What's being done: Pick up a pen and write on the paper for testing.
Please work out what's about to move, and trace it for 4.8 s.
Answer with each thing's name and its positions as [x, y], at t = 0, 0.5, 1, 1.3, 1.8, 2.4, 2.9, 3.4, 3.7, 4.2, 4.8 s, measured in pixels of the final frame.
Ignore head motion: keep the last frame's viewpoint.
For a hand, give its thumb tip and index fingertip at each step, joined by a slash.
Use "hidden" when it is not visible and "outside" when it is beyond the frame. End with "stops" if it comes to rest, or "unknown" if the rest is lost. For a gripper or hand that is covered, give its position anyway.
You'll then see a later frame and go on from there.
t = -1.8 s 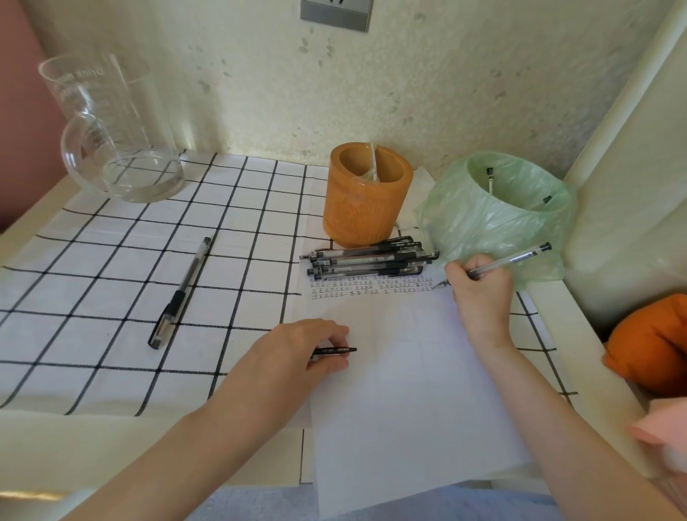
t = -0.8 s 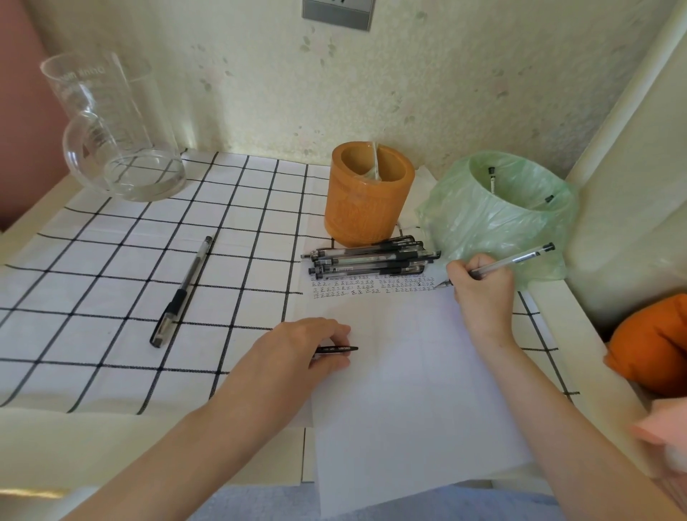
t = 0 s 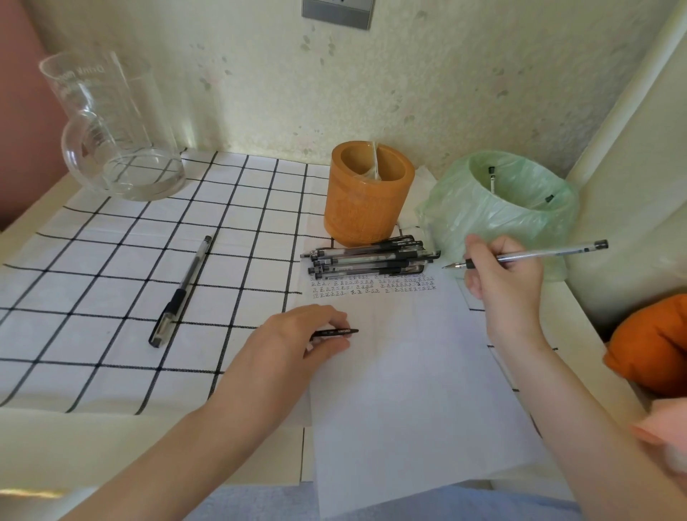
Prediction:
clear gel pen with black grip: [524, 256] [459, 274] [417, 293] [387, 274] [378, 274] [374, 273] [408, 219] [371, 245] [369, 246] [372, 253] [370, 266]
pen cap with black clip: [333, 333] [341, 311] [340, 313] [332, 310] [326, 314] [312, 315] [319, 271] [330, 282] [325, 285] [332, 290] [326, 297]
left hand: [350, 338]/[357, 326] [362, 323]/[339, 286] [368, 321]/[347, 303] [350, 312]/[345, 341] [344, 311]/[337, 348] [341, 306]/[334, 339] [310, 274]/[341, 289] [320, 283]/[348, 296] [315, 285]/[340, 303] [320, 291]/[345, 316] [312, 292]/[340, 316]
right hand: [470, 239]/[490, 267] [418, 247]/[419, 279] [369, 280]/[372, 305] [366, 283]/[344, 295] [358, 287]/[335, 301] [352, 285]/[333, 305] [375, 237]/[357, 245] [341, 268]/[327, 275] [332, 277]/[334, 291] [403, 234]/[362, 235] [386, 235]/[371, 258]

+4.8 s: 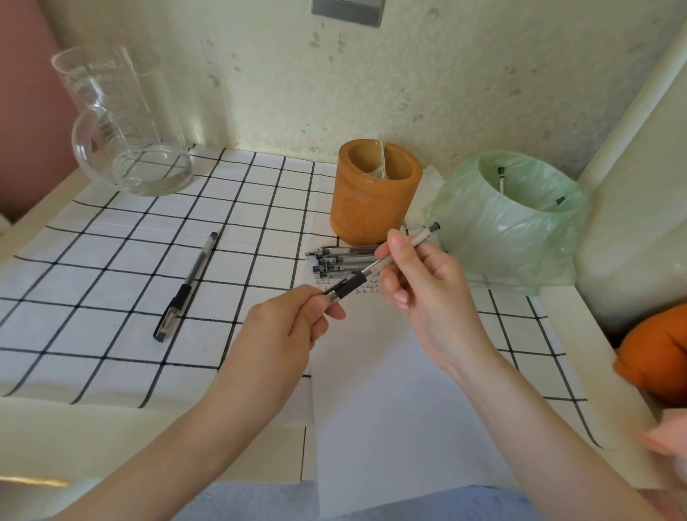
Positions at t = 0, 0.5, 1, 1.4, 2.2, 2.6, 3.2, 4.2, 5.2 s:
clear gel pen with black grip: [376, 265] [423, 205] [371, 244] [371, 243] [372, 241] [372, 241] hidden hidden hidden
pen cap with black clip: [331, 295] [379, 251] hidden hidden hidden hidden hidden hidden hidden
clear gel pen with black grip: [186, 286] [186, 286] [186, 286] [186, 286] [285, 275] [363, 281] [430, 278] [511, 266] [505, 265]
pen cap with black clip: [165, 324] [165, 324] [165, 324] [188, 319] [245, 306] [312, 306] [329, 318] hidden hidden
left hand: [317, 290]/[344, 315] [323, 288]/[328, 286] [284, 300]/[301, 294] [227, 313]/[229, 293] [269, 298]/[288, 256] [335, 300]/[349, 300] [379, 322]/[364, 298] [368, 365]/[364, 298] [369, 365]/[364, 299]
right hand: [393, 234]/[377, 257] [388, 236]/[375, 234] [409, 249]/[385, 234] [407, 249]/[393, 238] [356, 268]/[347, 258] [370, 267]/[347, 279] [386, 284]/[410, 279] [464, 265]/[479, 282] [460, 267]/[475, 281]

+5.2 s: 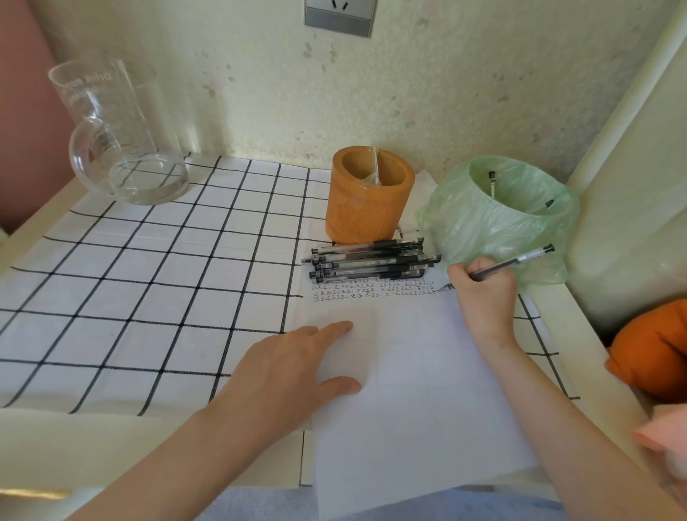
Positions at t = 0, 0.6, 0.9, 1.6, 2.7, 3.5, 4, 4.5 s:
clear gel pen with black grip: [497, 267] [500, 268] [497, 267] [498, 267] [444, 276] [393, 285] [390, 288] [387, 287]
left hand: [366, 369]/[360, 303] [367, 367]/[361, 302] [366, 368]/[360, 302] [366, 367]/[361, 300] [344, 311]/[348, 257] [350, 308]/[343, 336] [344, 308]/[337, 342] [341, 307]/[328, 336]
right hand: [454, 270]/[468, 283] [456, 270]/[468, 284] [453, 271]/[470, 284] [455, 271]/[470, 283] [397, 269]/[403, 284] [371, 286]/[353, 297] [362, 293]/[349, 304] [359, 289]/[344, 300]

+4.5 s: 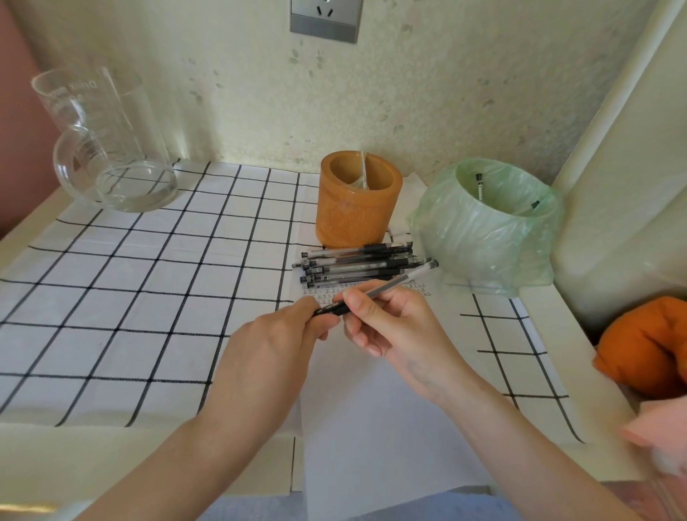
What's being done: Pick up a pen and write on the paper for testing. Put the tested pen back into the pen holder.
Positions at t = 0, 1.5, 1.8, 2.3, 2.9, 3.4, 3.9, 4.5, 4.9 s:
clear gel pen with black grip: [376, 291] [368, 253] hidden hidden hidden hidden hidden hidden hidden
bunch of black gel pens: [357, 265] [357, 265] [355, 269] [355, 275] [356, 280] [354, 285] [356, 289] [430, 274] [450, 302]
left hand: [330, 312]/[317, 341] [345, 358]/[339, 322] [346, 379]/[339, 326] [342, 379]/[342, 307] [347, 373]/[325, 303] [347, 368]/[312, 325] [344, 375]/[313, 327] [341, 330]/[308, 271] [355, 248]/[306, 185]
right hand: [347, 293]/[333, 305] [384, 260]/[377, 258] [382, 279]/[371, 258] [375, 295]/[369, 253] [373, 297]/[365, 255] [372, 303]/[367, 263] [374, 307]/[379, 285] [402, 281]/[400, 282] [399, 304]/[403, 303]

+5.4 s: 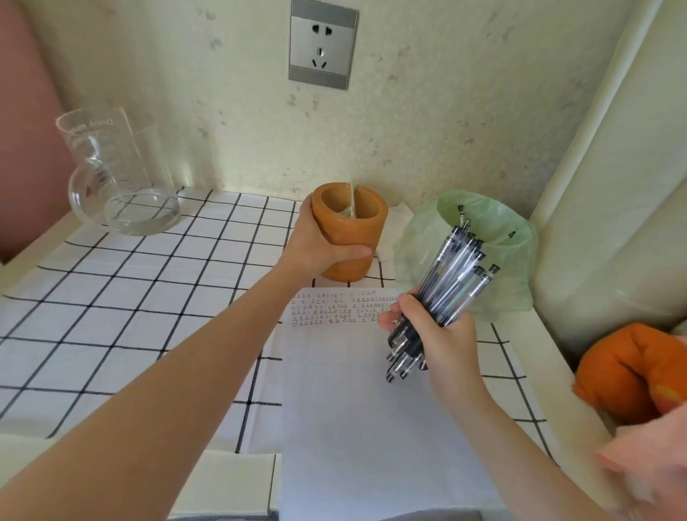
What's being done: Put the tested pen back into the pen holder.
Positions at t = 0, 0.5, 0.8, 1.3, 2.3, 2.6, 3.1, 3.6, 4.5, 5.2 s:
bunch of black gel pens: [440, 299] [460, 293] [452, 306] [456, 287] [305, 282] [296, 248] [280, 240] [233, 210] [272, 232] [270, 224]
orange wooden pen holder: [347, 232] [329, 250] [326, 319] [336, 330] [295, 313] stops
clear gel pen with barcode: hidden hidden hidden hidden hidden hidden [325, 274] [386, 214] hidden hidden
pale green gel pen: hidden hidden hidden hidden hidden hidden hidden [257, 223] [287, 249] [297, 251]
left hand: [370, 252]/[326, 197] [364, 281]/[308, 201] [362, 365]/[303, 268] [370, 360]/[304, 265] [328, 331]/[352, 323] [314, 274]/[351, 291] [314, 273]/[324, 301] [273, 229]/[295, 242] [296, 252]/[324, 269] [301, 260]/[305, 289]
right hand: [400, 297]/[400, 299] [418, 287]/[421, 292] [408, 301]/[409, 309] [406, 286]/[405, 306] [248, 283]/[269, 299] [235, 237]/[252, 258] [297, 203]/[283, 300] [359, 171]/[359, 230] [319, 199]/[311, 228] [307, 220]/[290, 237]

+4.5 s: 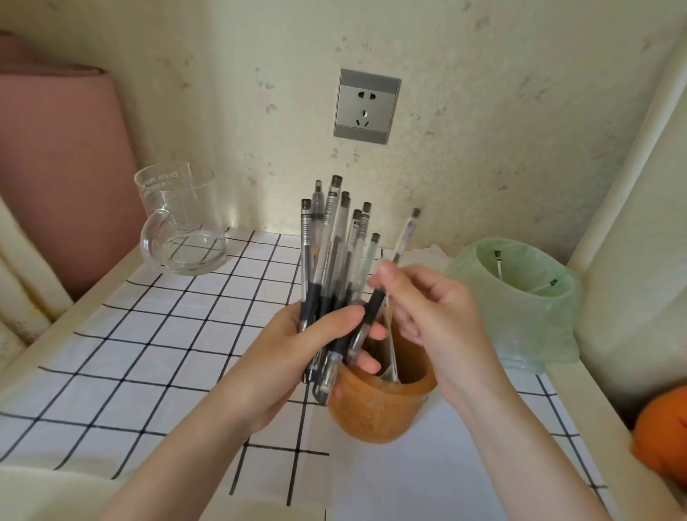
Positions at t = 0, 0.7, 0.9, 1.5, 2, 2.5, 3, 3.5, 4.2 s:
bunch of black gel pens: [335, 288] [339, 284] [341, 286] [301, 271] [324, 273] [315, 267] [334, 275] [288, 257] [304, 264]
pale green gel pen: [351, 306] [366, 311] [365, 314] [324, 295] [355, 297] [458, 276] [397, 322] hidden hidden
gel pen with bluish barrel: hidden hidden hidden hidden hidden hidden hidden [321, 247] [428, 264]
left hand: [361, 311]/[382, 324] [371, 321]/[370, 347] [376, 322]/[380, 347] [334, 289]/[344, 291] [359, 302]/[375, 312] [349, 291]/[354, 324] [364, 303]/[366, 336] [323, 279]/[341, 285] [344, 298]/[346, 307]
right hand: [383, 261]/[372, 286] [369, 279]/[357, 297] [365, 285]/[355, 295] [405, 257]/[397, 272] [395, 253]/[380, 277] [466, 248]/[463, 262] [424, 248]/[405, 276] [397, 272]/[389, 284] [409, 257]/[408, 276]

